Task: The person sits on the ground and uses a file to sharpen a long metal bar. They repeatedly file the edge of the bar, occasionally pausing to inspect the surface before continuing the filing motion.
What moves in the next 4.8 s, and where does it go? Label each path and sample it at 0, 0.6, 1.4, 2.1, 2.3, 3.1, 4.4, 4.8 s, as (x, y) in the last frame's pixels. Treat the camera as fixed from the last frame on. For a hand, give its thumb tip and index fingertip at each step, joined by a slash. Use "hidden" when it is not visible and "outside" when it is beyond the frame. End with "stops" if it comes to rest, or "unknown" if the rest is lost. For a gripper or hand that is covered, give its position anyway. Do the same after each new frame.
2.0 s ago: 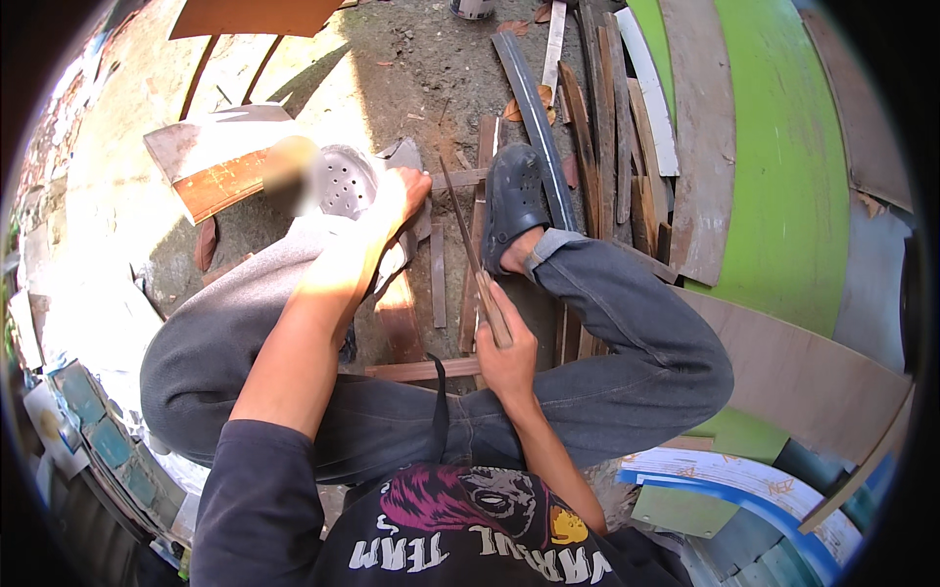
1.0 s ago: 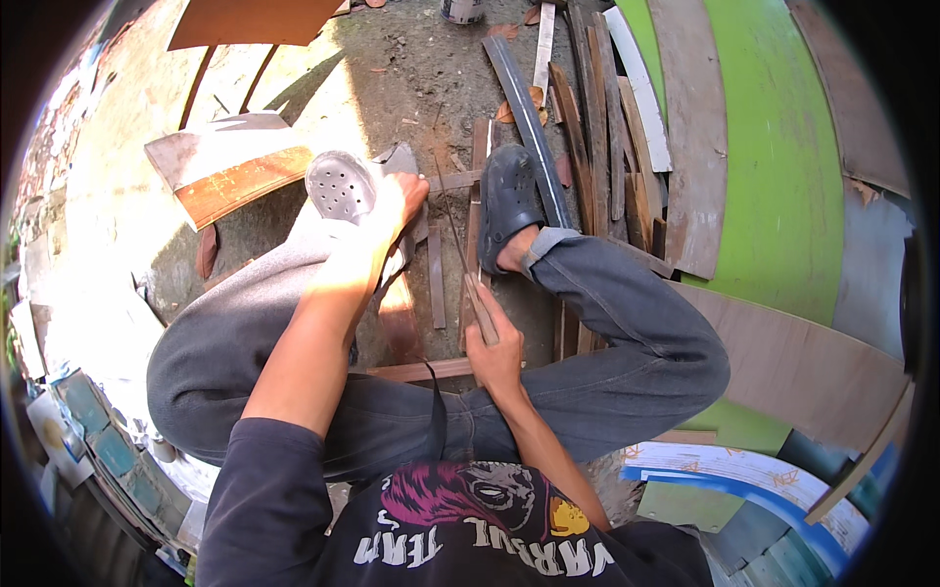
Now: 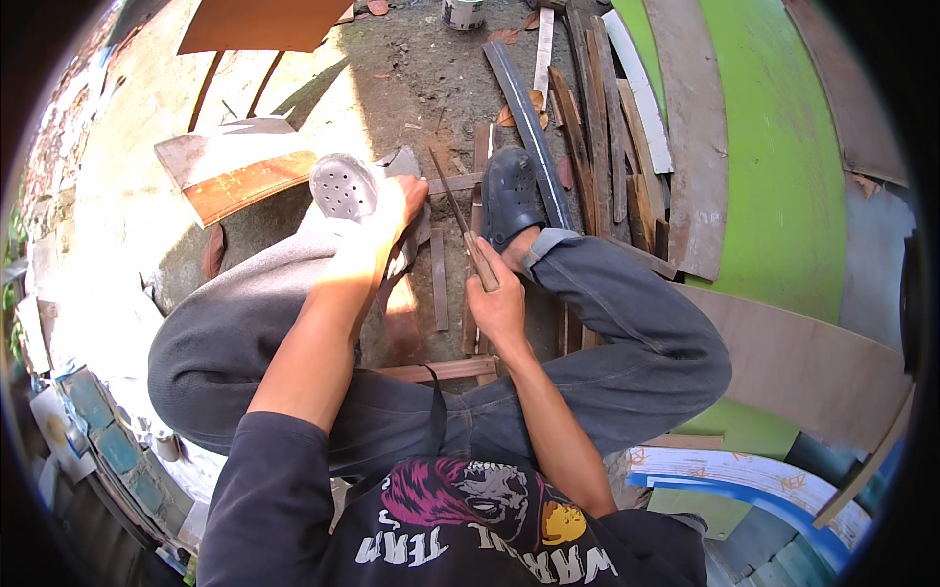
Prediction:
thin-bladed hand saw with wooden handle: (463, 223) (472, 278) (459, 240) (459, 230) stops
left hand: (399, 228)/(413, 194) (397, 220)/(401, 202) (401, 214)/(402, 202) (409, 209)/(408, 203) (413, 204)/(411, 200) (406, 224)/(416, 198) (412, 208)/(416, 193) (403, 216)/(418, 197)
right hand: (479, 284)/(484, 248) (483, 330)/(489, 287) (476, 302)/(478, 261) (472, 293)/(476, 252) (470, 298)/(476, 256) (471, 291)/(476, 250) (473, 300)/(476, 258) (469, 300)/(472, 259)

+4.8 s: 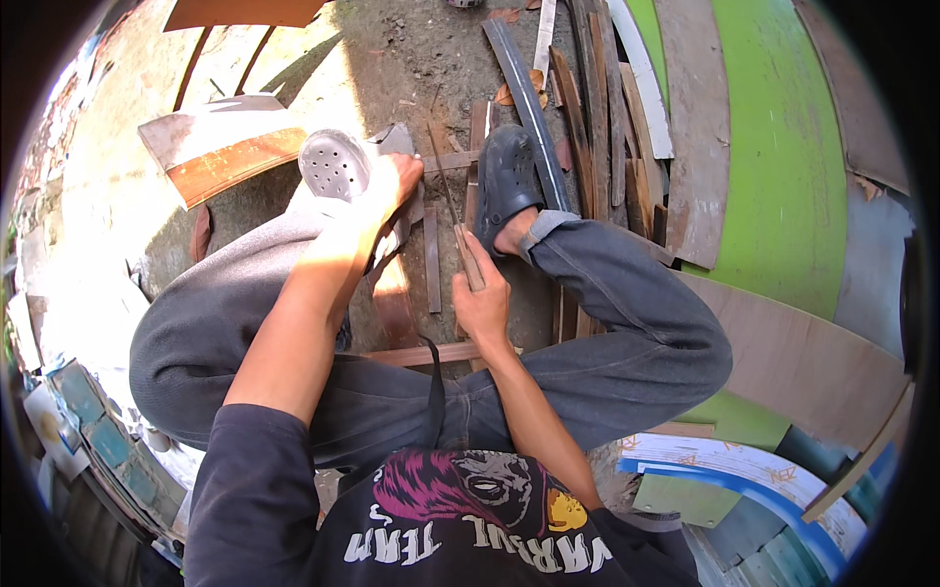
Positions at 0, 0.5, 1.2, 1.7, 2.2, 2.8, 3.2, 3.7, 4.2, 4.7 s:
thin-bladed hand saw with wooden handle: (454, 213) (452, 221) (456, 195) (455, 208) (455, 222) (461, 259) (467, 265) (459, 230) (454, 229) (446, 192)
left hand: (398, 194)/(413, 175) (404, 191)/(407, 181) (425, 193)/(425, 186) (411, 185)/(414, 176) (418, 182)/(413, 178) (405, 188)/(404, 180) (394, 181)/(397, 174) (412, 181)/(410, 177) (400, 193)/(408, 181) (405, 180)/(412, 171)
right hand: (465, 283)/(470, 240) (465, 284)/(471, 240) (464, 267)/(470, 225) (466, 273)/(472, 232) (469, 288)/(474, 246) (475, 324)/(477, 282) (482, 326)/(486, 283) (471, 270)/(476, 245) (469, 271)/(472, 249) (463, 249)/(468, 226)

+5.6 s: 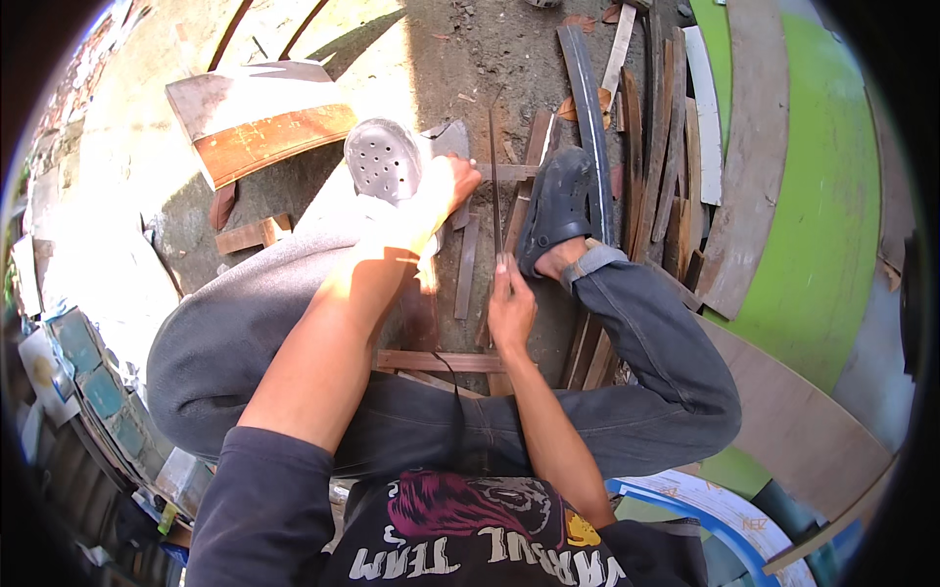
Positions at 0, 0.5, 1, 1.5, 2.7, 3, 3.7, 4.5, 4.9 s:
thin-bladed hand saw with wooden handle: (495, 210) (497, 238) (523, 273) (513, 244) (511, 242) (511, 232) (512, 258) (506, 263) (515, 225)
left hand: (472, 181)/(484, 161) (445, 193)/(465, 167) (435, 201)/(467, 170) (440, 196)/(462, 165) (468, 217)/(463, 206) (464, 205)/(461, 192) (479, 180)/(463, 186) (448, 182)/(453, 169) (473, 182)/(465, 184)
right hand: (503, 267)/(509, 255) (501, 296)/(511, 280) (518, 332)/(534, 297) (516, 310)/(525, 275) (517, 306)/(524, 270) (515, 303)/(521, 269) (514, 326)/(523, 289) (511, 325)/(516, 291) (519, 286)/(527, 253)

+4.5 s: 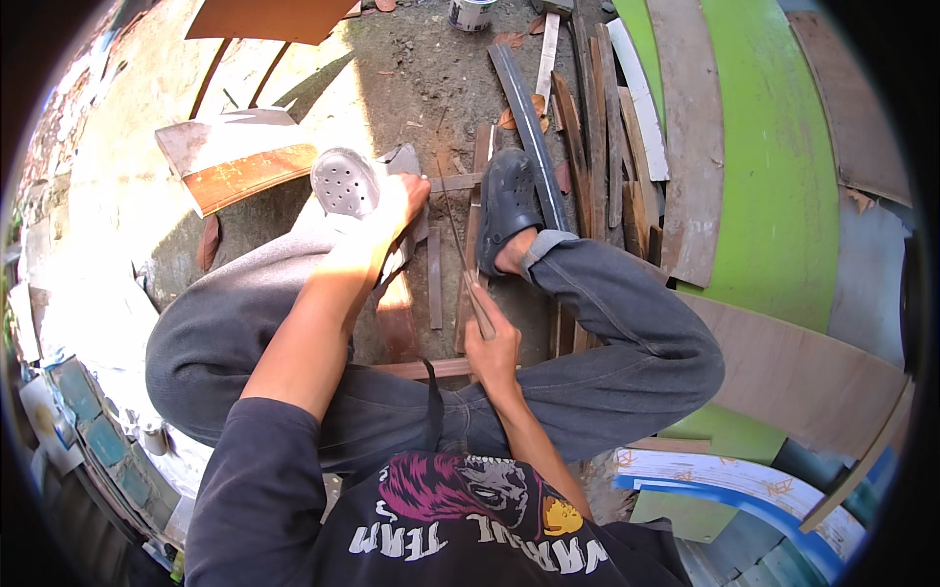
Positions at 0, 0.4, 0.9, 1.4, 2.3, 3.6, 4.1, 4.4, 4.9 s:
thin-bladed hand saw with wooden handle: (464, 263) (468, 228) (470, 282) (462, 229) (468, 274) (487, 263) (475, 269) (467, 238) (469, 254)
left hand: (410, 205)/(413, 193) (430, 199)/(423, 202) (431, 201)/(423, 196) (423, 204)/(416, 189) (420, 212)/(418, 180) (383, 219)/(394, 196) (383, 221)/(394, 197) (383, 225)/(392, 209) (404, 229)/(409, 209)
right hand: (477, 319)/(478, 287) (479, 282)/(484, 253) (482, 344)/(483, 312) (469, 281)/(473, 250) (475, 332)/(478, 297) (494, 313)/(504, 281) (483, 319)/(490, 284) (474, 286)/(481, 253) (476, 315)/(480, 272)

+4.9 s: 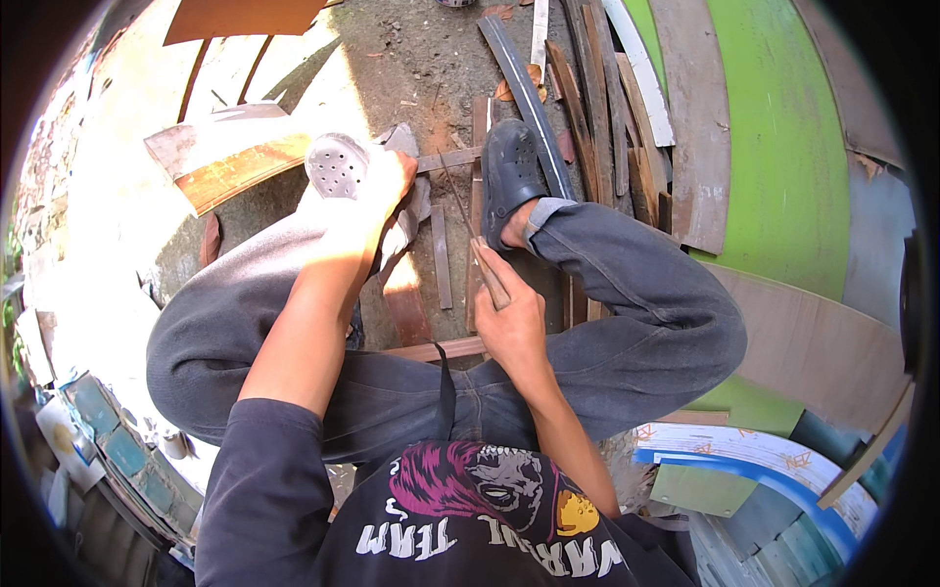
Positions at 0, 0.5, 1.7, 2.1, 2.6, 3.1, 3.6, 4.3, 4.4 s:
thin-bladed hand saw with wooden handle: (470, 230) (466, 196) (476, 249) (477, 241) (469, 209) (466, 216) (479, 262) (467, 224) (479, 257)
left hand: (400, 210)/(404, 190) (380, 206)/(383, 187) (382, 197)/(396, 168) (387, 198)/(396, 178) (387, 192)/(395, 177) (389, 194)/(395, 179) (385, 195)/(392, 180) stops
right hand: (482, 293)/(483, 248) (477, 249)/(480, 213) (492, 305)/(492, 261) (490, 298)/(489, 258) (484, 264)/(483, 225) (480, 272)/(480, 234) (494, 314)/(491, 277) (485, 283)/(485, 243) (495, 321)/(494, 281)

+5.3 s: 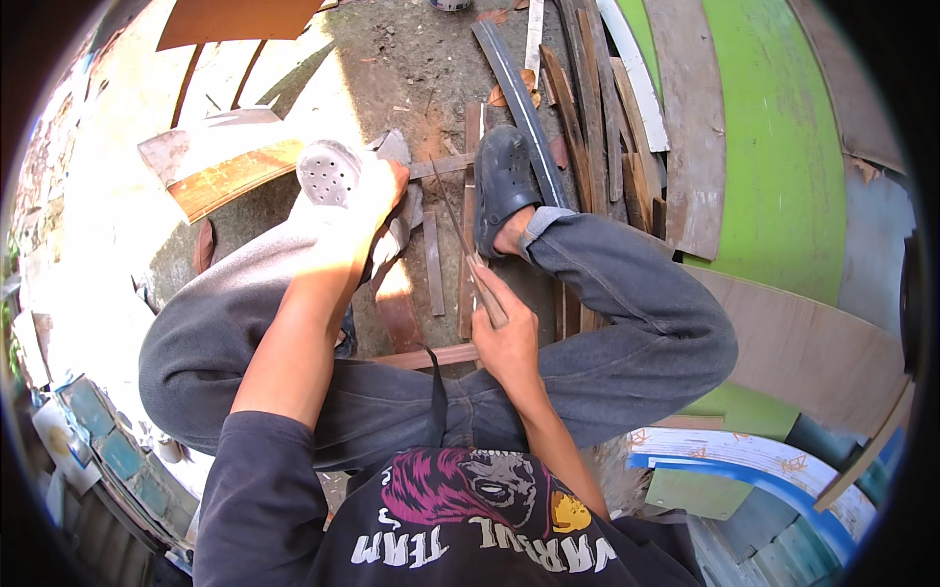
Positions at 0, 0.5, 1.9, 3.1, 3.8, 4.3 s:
thin-bladed hand saw with wooden handle: (466, 248) (452, 210) (466, 256) (450, 215) (443, 197) (448, 225)
left hand: (384, 219)/(393, 200) (387, 202)/(386, 195) (384, 204)/(390, 184) (376, 187)/(378, 181) (363, 204)/(400, 167) (380, 211)/(388, 158)
right hand: (483, 305)/(481, 261) (467, 271)/(464, 231) (484, 318)/(482, 278) (460, 258)/(463, 232) (459, 248)/(467, 234) (462, 277)/(471, 260)

